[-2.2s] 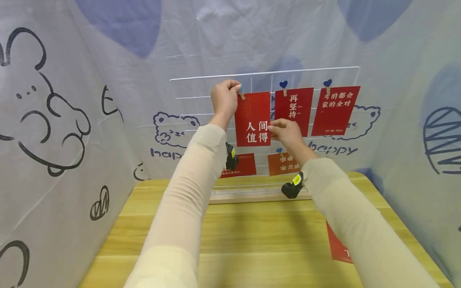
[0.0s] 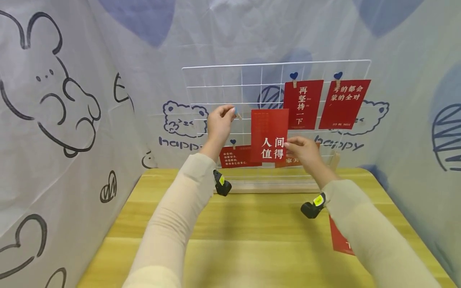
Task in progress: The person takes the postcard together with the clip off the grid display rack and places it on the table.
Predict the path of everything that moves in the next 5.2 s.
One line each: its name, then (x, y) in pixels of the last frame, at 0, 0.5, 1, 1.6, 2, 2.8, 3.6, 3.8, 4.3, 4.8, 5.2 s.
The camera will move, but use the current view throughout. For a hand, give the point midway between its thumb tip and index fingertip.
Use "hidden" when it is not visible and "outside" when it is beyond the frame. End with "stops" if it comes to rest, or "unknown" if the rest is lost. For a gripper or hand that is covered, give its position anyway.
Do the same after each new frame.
red postcard reading 人间值得: (269, 136) (275, 145) (281, 153) (285, 166) (290, 175) (295, 188) (303, 196) (305, 198) (308, 205) (310, 209) (310, 214)
wooden clip with light blue heart: (237, 114) (237, 128) (230, 138) (224, 152) (217, 163) (204, 180) (195, 194) (192, 197) (187, 206) (184, 214) (177, 222)
left hand: (233, 110) (234, 122) (228, 134) (221, 147) (215, 158) (203, 175) (194, 188) (192, 191) (186, 199) (183, 207) (176, 215)
right hand: (281, 144) (286, 152) (291, 160) (295, 172) (299, 181) (304, 192) (310, 200) (312, 203) (315, 210) (317, 213) (316, 217)

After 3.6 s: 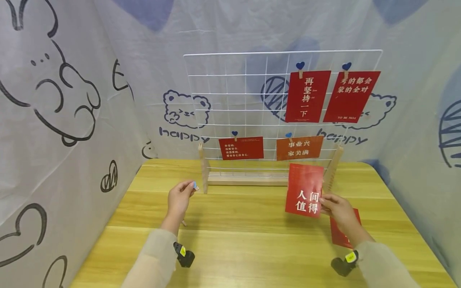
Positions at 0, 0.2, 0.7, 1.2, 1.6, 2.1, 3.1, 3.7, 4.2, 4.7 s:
red postcard reading 人间值得: (305, 190) (307, 193) (309, 199) (312, 203) (311, 208) (311, 213) (311, 216) stops
wooden clip with light blue heart: (195, 186) (193, 189) (187, 199) (184, 207) (177, 214) (176, 222) (176, 225) stops
left hand: (195, 180) (192, 183) (186, 191) (183, 199) (176, 207) (174, 215) (175, 219) (175, 221) (174, 220) (177, 205)
right hand: (312, 195) (313, 198) (316, 204) (318, 207) (317, 212) (319, 215) (320, 218) (320, 218) (320, 217) (318, 209)

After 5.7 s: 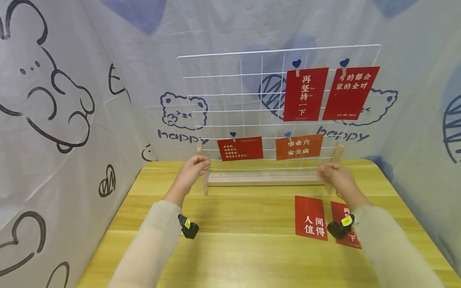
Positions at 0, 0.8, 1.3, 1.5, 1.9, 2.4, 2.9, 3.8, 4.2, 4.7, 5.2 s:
left hand: (209, 160) (235, 129) (254, 112) (259, 106) (269, 93) (278, 80) (289, 67) stops
right hand: (314, 165) (315, 135) (314, 121) (316, 115) (320, 107) (320, 102) (318, 103) (314, 105) (311, 107) stops

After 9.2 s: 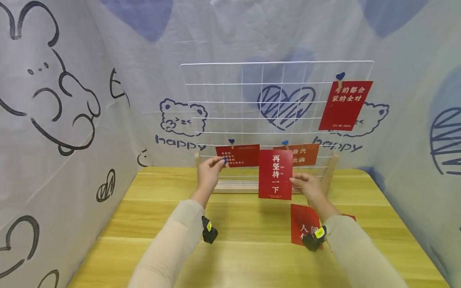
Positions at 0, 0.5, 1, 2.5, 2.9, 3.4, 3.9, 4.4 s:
red postcard reading 再坚持一下: (276, 174) (275, 183) (273, 193) (271, 211) (269, 213) (269, 217) (271, 221) (272, 223)
wooden clip with dark blue heart: (225, 162) (219, 177) (214, 188) (197, 210) (194, 217) stops
left hand: (223, 159) (218, 172) (213, 183) (197, 205) (194, 211) stops
right hand: (286, 176) (284, 184) (283, 193) (281, 209) (279, 212) (278, 216) (280, 218) (282, 219)

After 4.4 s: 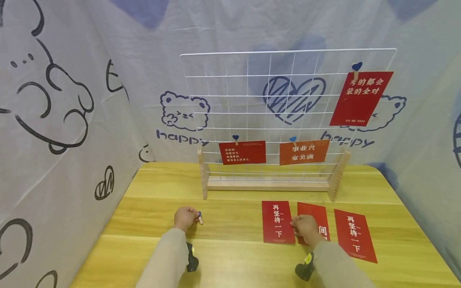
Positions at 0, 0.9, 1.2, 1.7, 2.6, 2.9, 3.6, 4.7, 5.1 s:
left hand: (198, 210) (197, 209) (195, 208) (200, 196) (231, 162) (248, 149) (286, 123) (333, 92) (345, 78)
right hand: (288, 218) (285, 218) (286, 217) (290, 207) (315, 173) (324, 160) unknown

